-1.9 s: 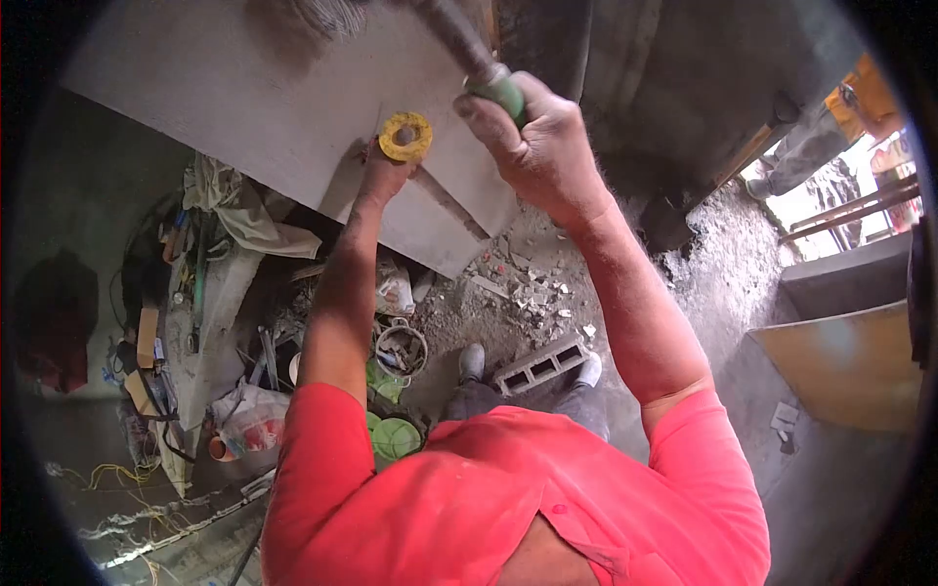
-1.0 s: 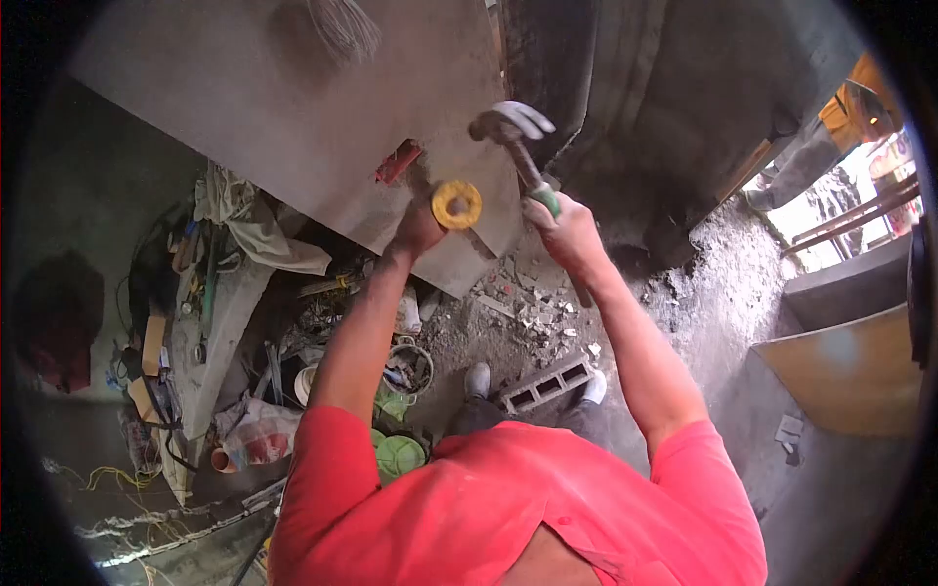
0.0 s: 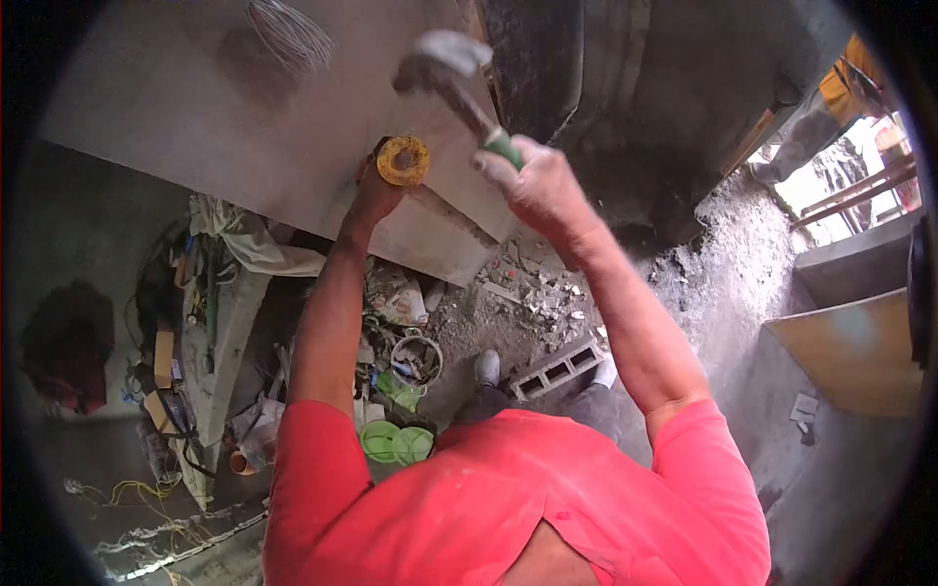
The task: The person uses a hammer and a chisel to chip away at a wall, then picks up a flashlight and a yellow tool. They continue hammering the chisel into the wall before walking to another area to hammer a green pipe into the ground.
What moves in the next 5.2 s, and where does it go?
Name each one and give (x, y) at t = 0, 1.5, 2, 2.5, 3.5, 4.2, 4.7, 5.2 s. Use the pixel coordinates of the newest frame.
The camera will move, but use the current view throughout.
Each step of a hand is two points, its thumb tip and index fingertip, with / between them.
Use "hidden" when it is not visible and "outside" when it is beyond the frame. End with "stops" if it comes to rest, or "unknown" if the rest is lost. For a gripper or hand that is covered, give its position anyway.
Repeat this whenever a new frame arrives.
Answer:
claw hammer with green handle: (487, 132) (512, 177) (550, 208) (440, 231) (435, 180) (374, 75) (398, 64) (551, 243)
chisel with yellow hand guard: (402, 161) (476, 250) (381, 172) (361, 211) (379, 175) (384, 168) (387, 169) (501, 302)
left hand: (418, 171)/(405, 144) (475, 249)/(476, 227) (406, 178)/(399, 166) (397, 212)/(383, 186) (404, 177)/(393, 158) (403, 167)/(399, 163) (404, 168)/(393, 155) (493, 278)/(493, 264)
right hand: (481, 155)/(499, 156) (505, 197)/(523, 199) (544, 227)/(557, 236) (451, 252)/(480, 230) (454, 206)/(468, 188) (373, 149)/(399, 126) (388, 125)/(421, 115) (540, 256)/(556, 254)

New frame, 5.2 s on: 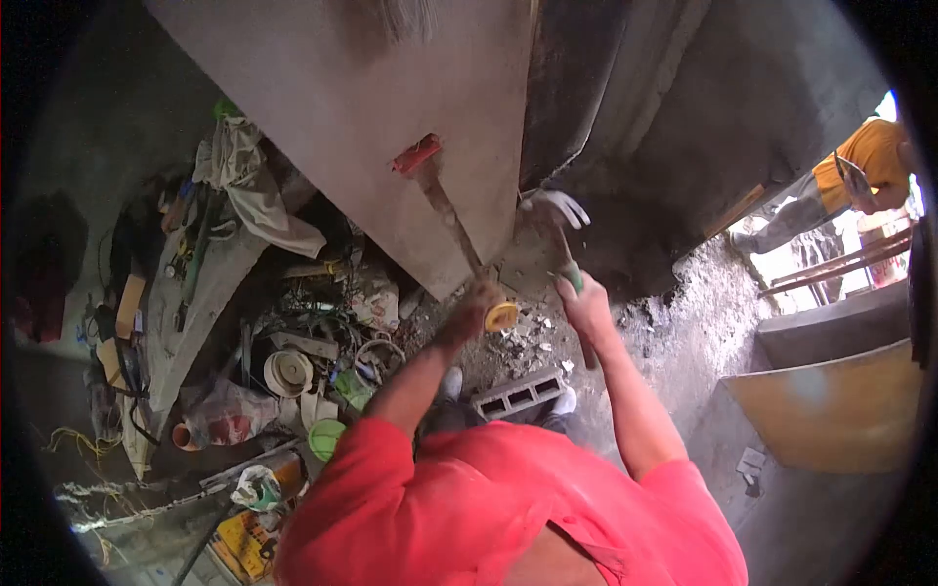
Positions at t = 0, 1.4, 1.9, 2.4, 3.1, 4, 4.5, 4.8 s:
claw hammer with green handle: (566, 264) (594, 170) (620, 146) (630, 128) (583, 175) (589, 194) (548, 142) (524, 183)
chisel with yellow hand guard: (498, 314) (468, 167) (464, 167) (462, 168) (459, 169) (450, 155) (451, 152) (463, 181)
left hand: (494, 290)/(497, 277) (474, 180)/(473, 162) (466, 181)/(468, 155) (468, 183)/(465, 157) (461, 182)/(464, 163) (460, 166)/(454, 145) (467, 168)/(460, 150) (473, 189)/(470, 179)
right hand: (556, 273)/(567, 275) (583, 182)/(581, 191) (603, 161)/(598, 167) (613, 144)/(606, 151) (559, 186)/(564, 184) (580, 212)/(583, 226) (539, 166)/(551, 173) (527, 206)/(540, 208)

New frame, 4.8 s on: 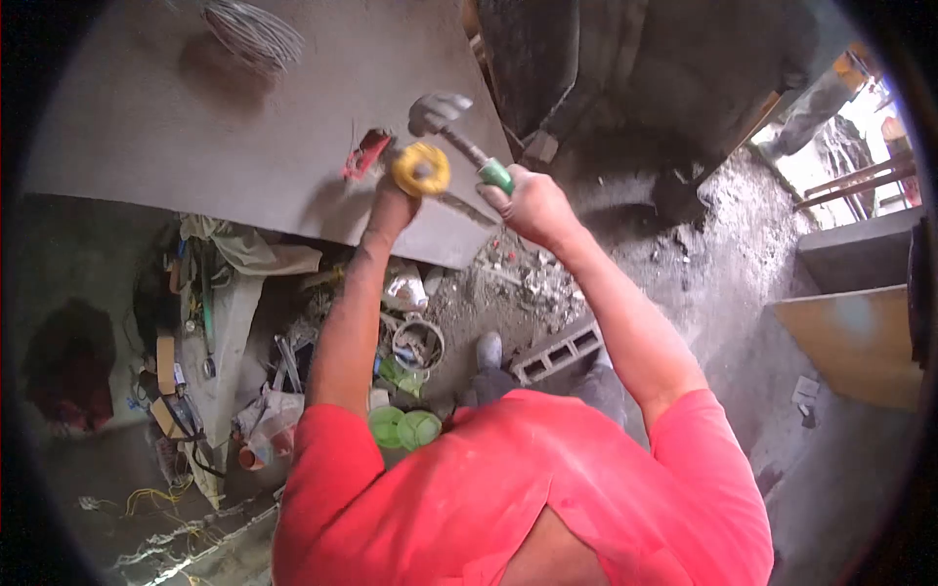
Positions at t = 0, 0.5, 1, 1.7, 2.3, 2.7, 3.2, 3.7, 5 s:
claw hammer with green handle: (479, 160) (549, 189) (489, 149) (447, 120) (555, 294) (469, 291) (454, 301) (524, 260) (500, 294)
chisel with yellow hand guard: (419, 170) (354, 163) (363, 167) (459, 232) (421, 242) (400, 253) (397, 230) (392, 227) (429, 246)
left hand: (432, 176)/(427, 165) (389, 169)/(387, 166) (392, 164)/(383, 161) (452, 220)/(441, 199) (432, 239)/(418, 214) (414, 248)/(399, 227) (406, 230)/(395, 209) (404, 227)/(391, 212) (438, 242)/(426, 221)
right hand: (486, 187)/(507, 182) (544, 210)/(557, 218) (488, 187)/(514, 184) (433, 169)/(465, 157) (526, 313)/(540, 300) (481, 297)/(484, 284) (461, 306)/(471, 295) (524, 276)/(538, 270) (509, 302)/(510, 288)

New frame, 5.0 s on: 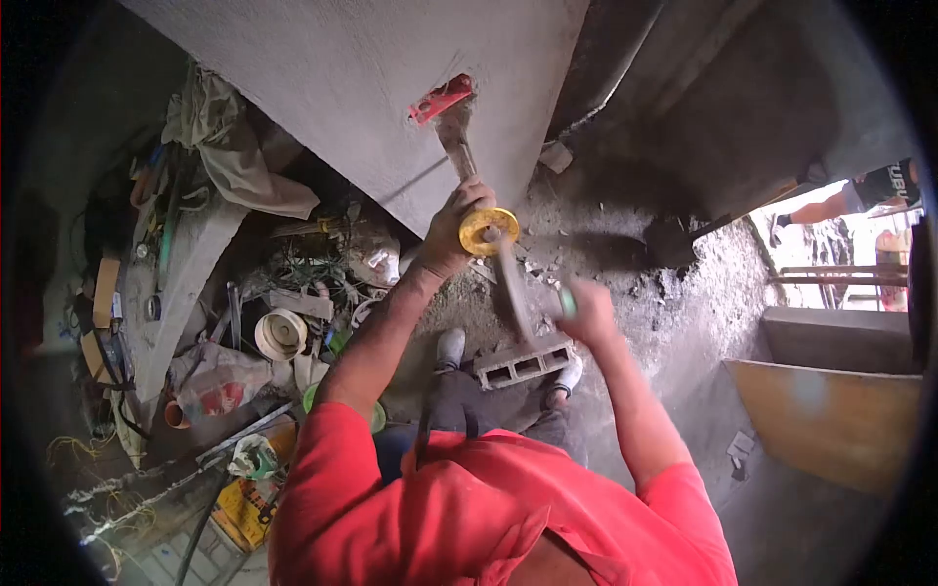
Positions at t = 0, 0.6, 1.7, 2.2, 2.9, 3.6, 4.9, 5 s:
claw hammer with green handle: (545, 300) (617, 258) (613, 218) (606, 233) (610, 288) (620, 173) (653, 200) (653, 231)
chisel with yellow hand guard: (487, 227) (470, 158) (509, 174) (501, 171) (458, 105) (431, 129) (548, 186) (551, 206)
left hand: (495, 226)/(495, 199) (491, 170)/(483, 141) (512, 182)/(512, 152) (502, 176)/(506, 154) (486, 124)/(473, 105) (464, 140)/(454, 123) (548, 193)/(553, 169) (552, 211)/(560, 187)
right hand: (553, 311)/(559, 296) (591, 272)/(597, 272) (603, 232)/(608, 239) (598, 249)/(607, 253) (613, 303)/(615, 305) (619, 208)/(629, 203) (645, 212)/(642, 221) (649, 235)/(641, 245)

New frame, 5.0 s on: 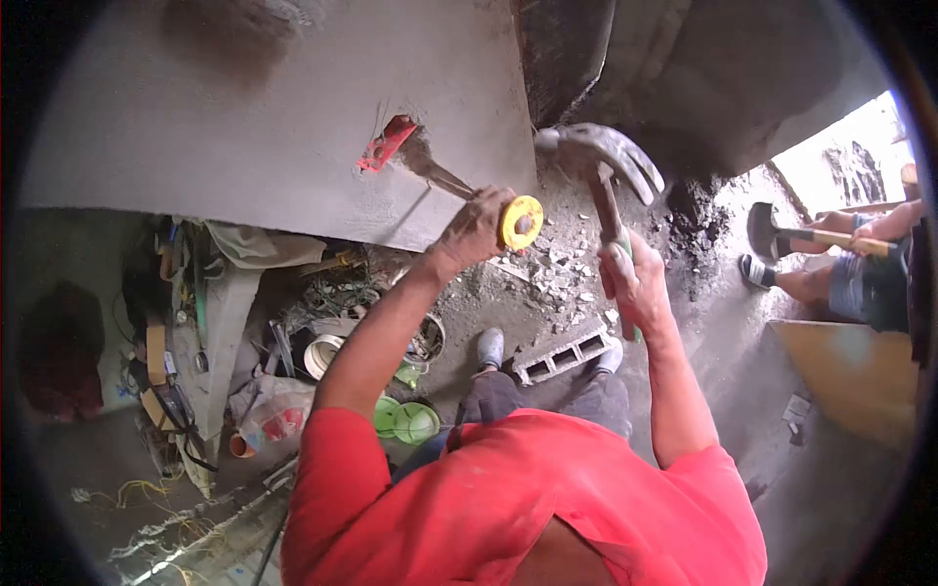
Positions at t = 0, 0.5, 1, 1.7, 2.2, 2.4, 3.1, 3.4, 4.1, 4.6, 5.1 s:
claw hammer with green handle: (614, 234) (664, 299) (667, 302) (582, 288) (580, 307) (601, 328) (551, 272) (507, 226) (485, 215) (465, 201) (438, 199)
chisel with yellow hand guard: (516, 221) (549, 228) (551, 198) (543, 225) (514, 267) (481, 282) (398, 212) (381, 183) (380, 173) (384, 184) (387, 166)
left hand: (518, 226)/(520, 200) (545, 222)/(552, 211) (550, 199)/(547, 192) (535, 219)/(544, 205) (510, 251)/(512, 249) (480, 270)/(482, 271) (422, 215)/(409, 189) (421, 183)/(401, 176) (413, 163)/(392, 160) (414, 175)/(387, 166) (411, 165)/(389, 163)
right hand: (606, 242)/(606, 250) (663, 302)/(652, 314) (663, 303)/(642, 309) (576, 292)/(567, 302) (569, 305)/(561, 318) (591, 326)/(584, 337) (535, 297)/(551, 292) (516, 272)/(537, 256) (498, 273)/(524, 237) (484, 239)/(512, 211) (467, 225)/(492, 197)

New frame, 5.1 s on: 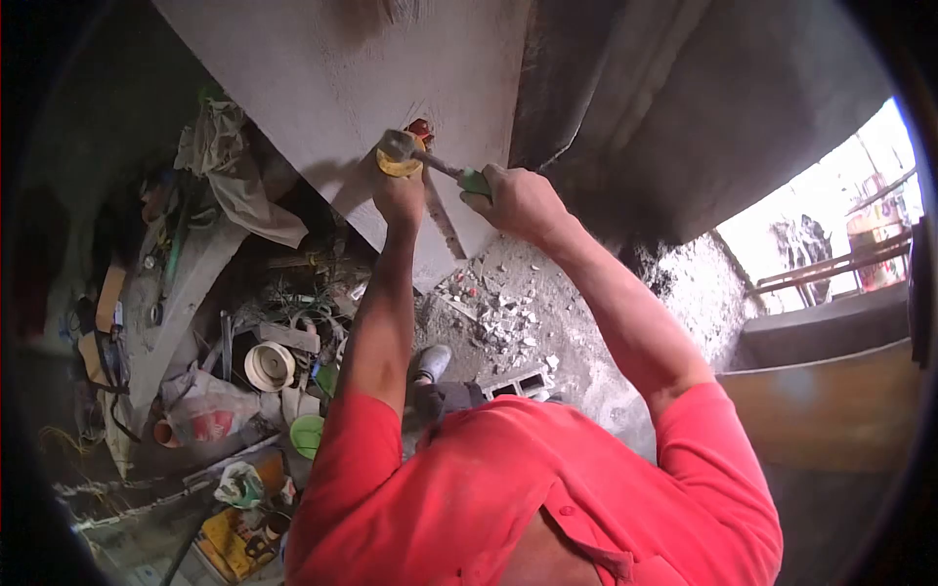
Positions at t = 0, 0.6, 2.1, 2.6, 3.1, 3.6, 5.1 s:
claw hammer with green handle: (451, 171) (448, 155) (456, 260) (457, 273) (448, 270) (481, 332) (548, 400)
chisel with yellow hand guard: (400, 157) (404, 163) (301, 343) (302, 339) (304, 345) (208, 269) (184, 175)
left hand: (420, 160)/(402, 155) (420, 165)/(396, 157) (320, 347)/(313, 334) (318, 343)/(313, 329) (319, 349)/(314, 339) (223, 264)/(218, 259) (139, 240)/(138, 243)
right hand: (469, 194)/(491, 179) (464, 181)/(488, 169) (462, 244)/(451, 251) (466, 260)/(449, 257) (454, 253)/(439, 253) (489, 302)/(479, 311) (543, 393)/(537, 397)

